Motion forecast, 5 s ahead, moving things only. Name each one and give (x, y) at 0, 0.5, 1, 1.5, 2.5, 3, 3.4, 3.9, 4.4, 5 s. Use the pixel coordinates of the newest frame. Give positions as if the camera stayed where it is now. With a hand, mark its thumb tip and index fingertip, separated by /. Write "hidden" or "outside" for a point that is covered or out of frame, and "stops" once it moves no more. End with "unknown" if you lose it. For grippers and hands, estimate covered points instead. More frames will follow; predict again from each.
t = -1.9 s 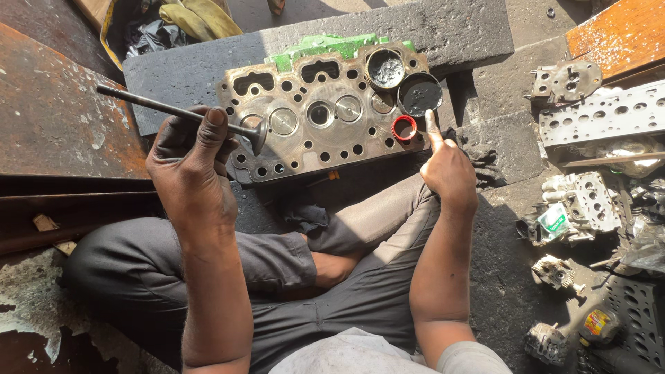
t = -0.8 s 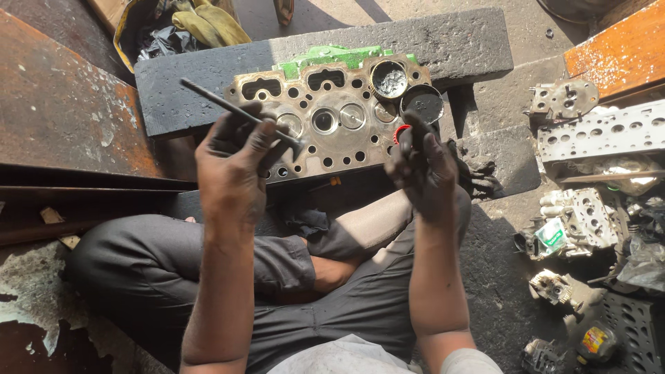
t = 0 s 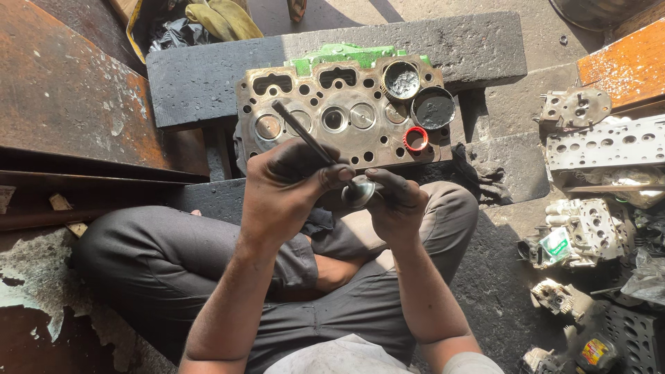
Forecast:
metal engine valve: (320, 151) (322, 156) (324, 162) (325, 150) (295, 132) (321, 146) (336, 156) (340, 161) (346, 167) (347, 162)
left hand: (342, 172)/(337, 159) (339, 177)/(341, 160) (337, 184)/(342, 170) (345, 168)/(340, 154) (329, 150)/(312, 145) (349, 162)/(332, 160) (361, 171)/(351, 164) (351, 179)/(358, 164) (364, 185)/(360, 174) (356, 182)/(358, 170)
right hand: (361, 193)/(368, 173) (362, 194)/(373, 178) (360, 197)/(370, 177) (378, 180)/(387, 167) (441, 174)/(442, 131) (399, 177)/(385, 152) (370, 195)/(376, 175) (370, 194)/(379, 176) (370, 199)/(380, 181) (373, 199)/(387, 186)

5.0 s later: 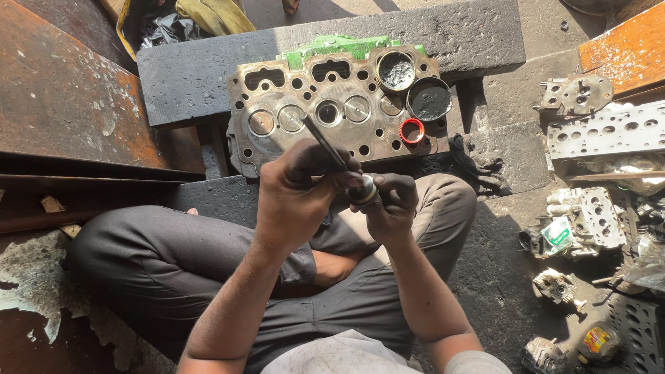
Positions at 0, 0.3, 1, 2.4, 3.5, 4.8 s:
metal engine valve: (336, 156) (333, 164) (334, 157) (262, 146) (333, 139) (321, 94)
left hand: (345, 176)/(347, 163) (349, 182)/(346, 169) (345, 171)/(346, 159) (295, 167)/(276, 155) (300, 184)/(288, 170) (316, 227)/(320, 215)
right hand: (366, 193)/(380, 180) (363, 196)/(369, 175) (369, 191)/(381, 173) (330, 185)/(336, 160) (365, 126)/(411, 76) (319, 111)/(328, 84)

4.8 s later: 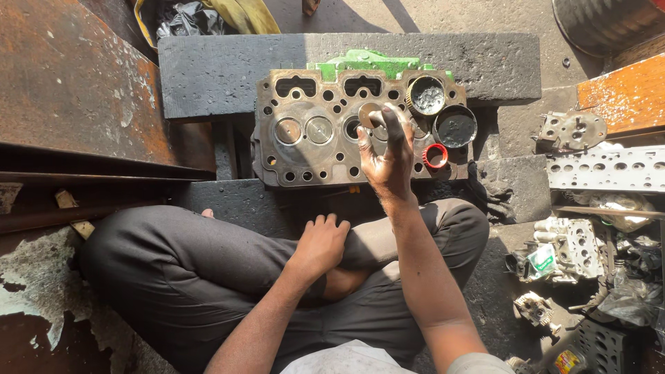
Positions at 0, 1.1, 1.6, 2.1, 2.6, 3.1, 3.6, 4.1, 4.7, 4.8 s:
metal engine valve: (370, 115) (358, 130) stops
dark cloth rag: hidden (303, 206) (316, 205) (331, 155) (352, 214) (372, 234) (321, 223) (355, 256) (358, 256) (363, 243)
valve lapping stick with orange suction cup: (341, 192) hidden hidden hidden (440, 228) (418, 231) (341, 228) (358, 251) (366, 251) (370, 243)
left hand: (335, 242)/(340, 231) (298, 185)/(298, 191) (316, 165)/(305, 164) (382, 158)/(347, 140) (368, 172)/(347, 172) (360, 213)/(358, 178) (316, 197)/(313, 177) (345, 234)/(351, 223) (354, 247)/(354, 224) (354, 237)/(354, 216)
right hand: (364, 132)/(386, 110) (320, 207)/(315, 181) (323, 220)/(334, 216) (322, 231)/(326, 225) (421, 226)/(426, 221) (404, 221)/(396, 212) (384, 286)/(377, 232) (348, 250)/(337, 252) (364, 251)/(353, 264) (362, 244)/(354, 247)

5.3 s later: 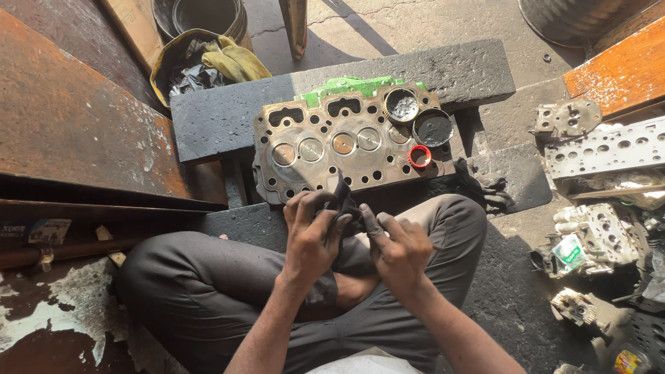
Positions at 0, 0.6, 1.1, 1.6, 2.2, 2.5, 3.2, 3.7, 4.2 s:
dark cloth rag: (343, 206) (341, 222) (351, 245) (336, 241) stops
valve lapping stick with orange suction cup: (366, 223) (401, 112) (355, 141) (347, 135) (347, 131) (347, 122) (345, 119) (348, 120) (352, 126)
left hand: (350, 219)/(339, 213) (339, 208)/(335, 209) (352, 249)/(344, 242) (327, 236)/(323, 226) (344, 228)/(323, 221) (330, 137)/(328, 127) (314, 58)/(315, 32) (332, 56)/(340, 32) (340, 111)/(344, 91)
right hand: (372, 232)/(362, 205) (379, 164)/(383, 141) (353, 150)/(347, 141) (342, 145)/(340, 136) (339, 140)/(341, 131) (367, 64)/(342, 57) (357, 107)/(341, 100) (358, 105)/(340, 99) (385, 59)/(390, 48)

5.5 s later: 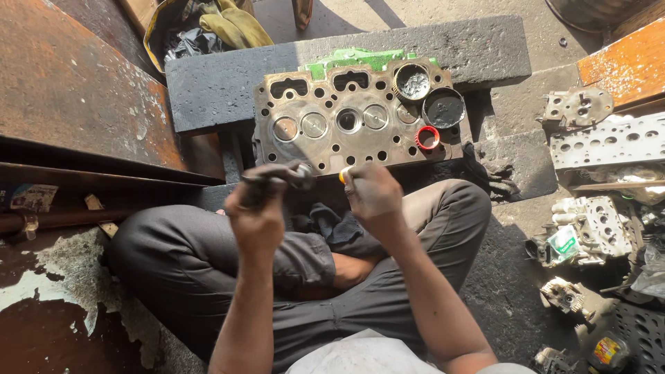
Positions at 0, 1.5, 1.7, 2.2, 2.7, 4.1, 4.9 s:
metal engine valve: (276, 179) (264, 161) (265, 160) (271, 161) (273, 160) (309, 206) (303, 205)
valve lapping stick with orange suction cup: (355, 179) (341, 183) stops
left hand: (276, 176)/(279, 167) (283, 160)/(279, 154) (285, 160)/(281, 155) (289, 163)/(287, 159) (292, 176)/(287, 157) (315, 217)/(319, 203) (318, 214)/(322, 201)
right hand: (347, 181)/(350, 177) (390, 113)/(409, 96) (389, 110)/(410, 93) (387, 110)/(412, 95) (378, 214)/(358, 149) (344, 240)/(351, 208) (344, 238)/(337, 206)

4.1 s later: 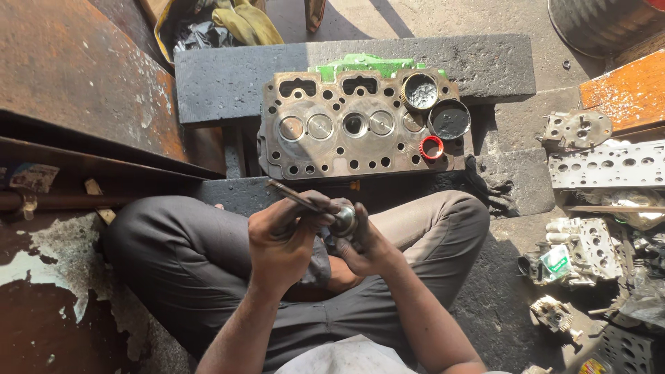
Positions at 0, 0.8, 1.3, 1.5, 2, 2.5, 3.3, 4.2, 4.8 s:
metal engine valve: (311, 204) (306, 201) (318, 199) (301, 200) (318, 197) (310, 191) (309, 192) (302, 193) (268, 176)
left hand: (319, 214)/(325, 199) (323, 210)/(328, 197) (329, 212)/(331, 196) (321, 210)/(324, 197) (332, 212)/(329, 197) (330, 205)/(323, 191) (333, 201)/(322, 196) (331, 199)/(318, 199) (300, 180)/(286, 184)
right hand: (344, 239)/(355, 208) (344, 237)/(341, 204) (349, 228)/(362, 204) (346, 231)/(336, 204) (348, 227)/(362, 205) (345, 226)/(353, 212) (340, 226)/(357, 201) (344, 227)/(349, 193) (349, 218)/(355, 172)

